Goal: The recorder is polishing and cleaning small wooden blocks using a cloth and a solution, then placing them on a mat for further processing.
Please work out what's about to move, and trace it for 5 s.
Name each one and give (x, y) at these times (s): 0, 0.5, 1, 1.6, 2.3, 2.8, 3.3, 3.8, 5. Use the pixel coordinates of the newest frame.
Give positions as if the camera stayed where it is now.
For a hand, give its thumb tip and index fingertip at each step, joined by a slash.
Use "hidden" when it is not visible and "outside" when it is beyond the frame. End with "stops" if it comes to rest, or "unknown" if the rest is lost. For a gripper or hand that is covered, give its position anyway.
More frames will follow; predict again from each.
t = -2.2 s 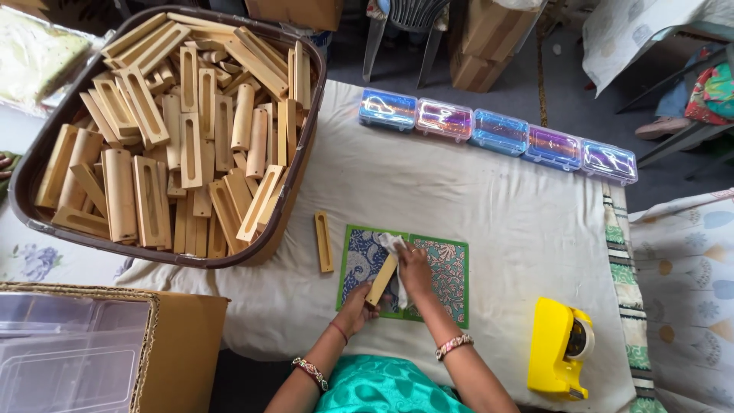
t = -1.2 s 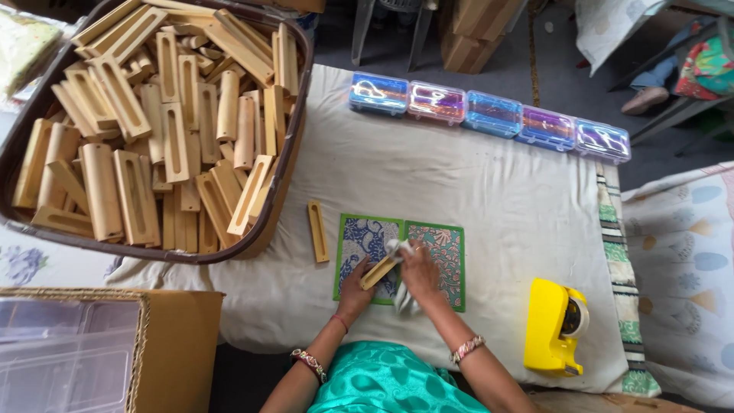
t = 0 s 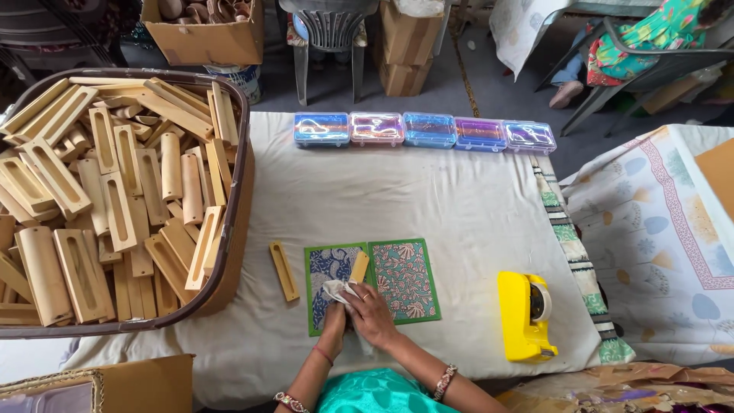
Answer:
white cloth: (339, 294) (335, 287) (357, 294) (376, 261) (391, 249) (360, 285) (395, 259) (398, 261) (389, 307)
slotted wooden block: (358, 272) (355, 270) (369, 269) (370, 289) (390, 290) (382, 267) (388, 284) (375, 276) (354, 282)
left hand: (343, 296)/(354, 302) (327, 289)/(345, 291) (333, 284)/(357, 288) (360, 291)/(368, 306) (379, 291)/(389, 309) (364, 293)/(374, 297) (381, 288)/(385, 308) (361, 276)/(376, 293) (347, 283)/(361, 296)
right hand: (349, 306)/(343, 290) (344, 298)/(341, 280) (360, 295)/(353, 284) (378, 265)/(374, 257) (390, 244)/(386, 242) (368, 292)/(360, 281) (397, 245)/(397, 243) (398, 266)/(393, 254) (390, 292)/(386, 281)

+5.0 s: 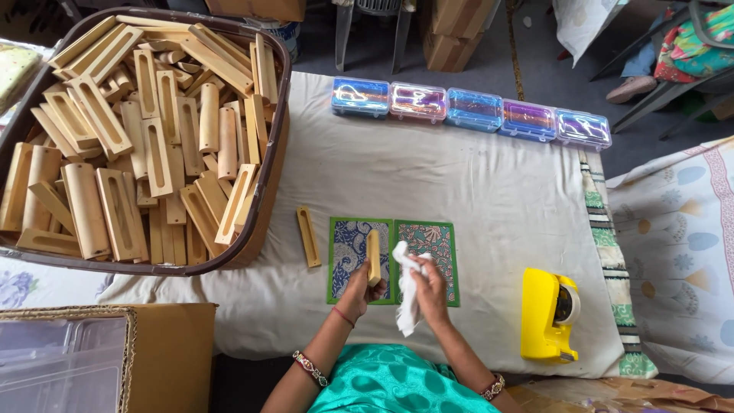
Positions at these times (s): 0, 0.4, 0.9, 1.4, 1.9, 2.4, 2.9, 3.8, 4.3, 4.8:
white cloth: (407, 287) (370, 246) (368, 301) (362, 274) (364, 254) (397, 230) (370, 269) (384, 278) (391, 290) (391, 258)
slotted wooden block: (374, 257) (368, 273) (368, 261) (371, 253) (359, 276) (387, 260) (384, 238) (372, 242) (378, 246) (380, 252)
left hand: (367, 258)/(379, 272) (362, 269)/(372, 284) (346, 259)/(364, 272) (353, 270)/(368, 270) (338, 264)/(361, 272) (378, 255)/(389, 277) (375, 258)/(383, 267) (358, 247)/(376, 267) (361, 252)/(374, 278) (366, 253)/(377, 278)
right hand: (410, 272)/(408, 260) (378, 255)/(367, 244) (374, 296)/(362, 282) (370, 286)/(364, 267) (364, 271)/(361, 252) (398, 239)/(393, 221) (378, 276)/(369, 261) (384, 277)/(380, 260) (387, 287)/(377, 276) (391, 271)/(383, 259)

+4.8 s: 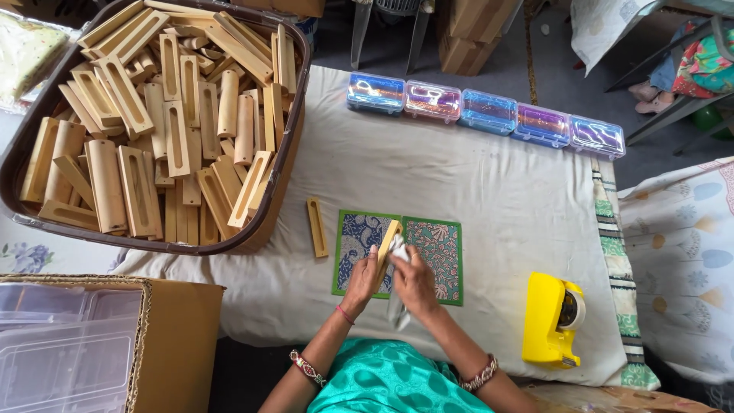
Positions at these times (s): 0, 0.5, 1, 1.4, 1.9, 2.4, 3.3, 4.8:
white cloth: (398, 255) (384, 254) (408, 250) (377, 263) (416, 246) (375, 275) (421, 265) (445, 294)
slotted wooden block: (387, 248) (403, 242) (394, 262) (378, 230) (397, 263) (379, 243) (402, 270) (410, 242)
left hand: (373, 248)/(382, 273) (371, 246)/(392, 259) (389, 254)/(397, 272) (373, 244)/(381, 246) (392, 250)/(406, 265) (369, 245)/(379, 250) (400, 264)/(408, 271) (408, 247)/(408, 252)
right hand: (397, 267)/(390, 255) (391, 274)/(387, 256) (410, 236)/(410, 226) (380, 283)/(377, 261) (417, 221)/(411, 219) (379, 292)/(374, 273) (421, 231)/(413, 236) (445, 279)/(447, 267)

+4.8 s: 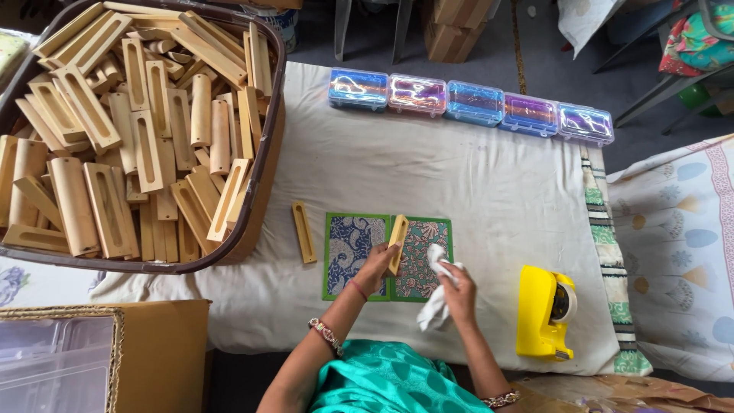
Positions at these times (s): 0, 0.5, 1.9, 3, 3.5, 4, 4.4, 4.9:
white cloth: (437, 289) (446, 301) (395, 280) (384, 246) (406, 261) (371, 284) (399, 255) (390, 260)
slotted wooden block: (304, 232) (303, 225) (400, 246) (392, 243) (398, 248) (377, 240) (379, 258) (363, 254)
left hand: (398, 243)/(398, 248) (317, 239)/(295, 228) (388, 270)/(387, 249) (365, 255)/(367, 279) (381, 259)/(382, 268) (351, 243)/(375, 257) (371, 257)/(386, 269) (356, 252)/(368, 261)
right hand: (437, 275)/(438, 262) (452, 285)/(456, 276) (401, 271)/(391, 260) (400, 266)/(385, 248) (413, 230)/(413, 223) (375, 293)/(369, 269) (405, 249)/(404, 234) (393, 256)/(384, 241)

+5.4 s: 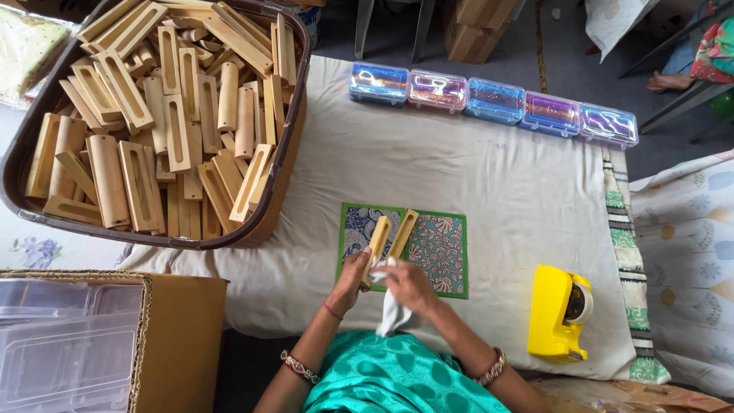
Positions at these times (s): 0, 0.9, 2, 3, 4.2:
white cloth: (391, 296) (472, 256) (476, 252) (475, 256) (474, 279)
slotted wooden block: (403, 234) (403, 234) (418, 222) (434, 227) (436, 195)
slotted wooden block: (375, 248) (386, 227) (412, 222) (434, 222) (436, 190)
left hand: (367, 246)/(374, 262) (385, 244)/(375, 228) (397, 242)/(394, 231) (377, 255)/(369, 246) (354, 265)/(360, 264)
right hand: (385, 275)/(374, 265) (463, 256)/(473, 234) (451, 259)/(460, 241) (473, 258)/(480, 241) (439, 203)/(443, 186)

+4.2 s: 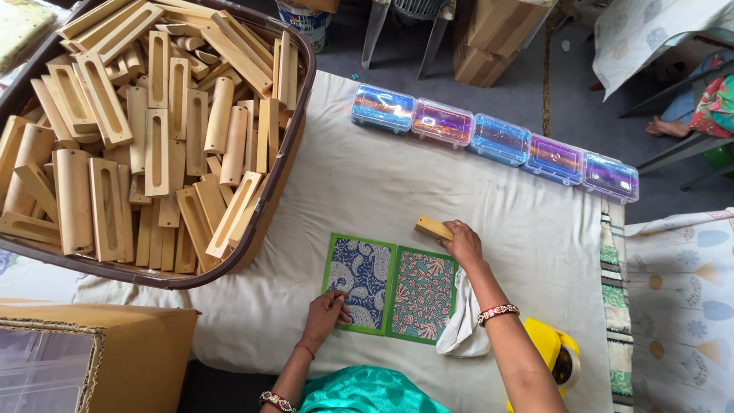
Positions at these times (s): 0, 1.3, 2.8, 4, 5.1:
white cloth: (463, 321) (463, 321) (465, 314) (465, 307) (388, 267)
slotted wooden block: (435, 232) (436, 234) (447, 244) stops
slotted wooden block: (436, 226) (436, 228) (448, 238) stops
rounded wooden block: hidden hidden hidden (350, 264) (377, 292)
left hand: (342, 297)/(348, 296) (344, 298)/(351, 298) (112, 136)/(84, 133) (356, 265)/(354, 268) (368, 304)/(379, 295)
right hand: (438, 241)/(443, 223) (438, 243)/(446, 218) (462, 316)/(477, 306) (461, 313)/(476, 300) (388, 265)/(391, 250)

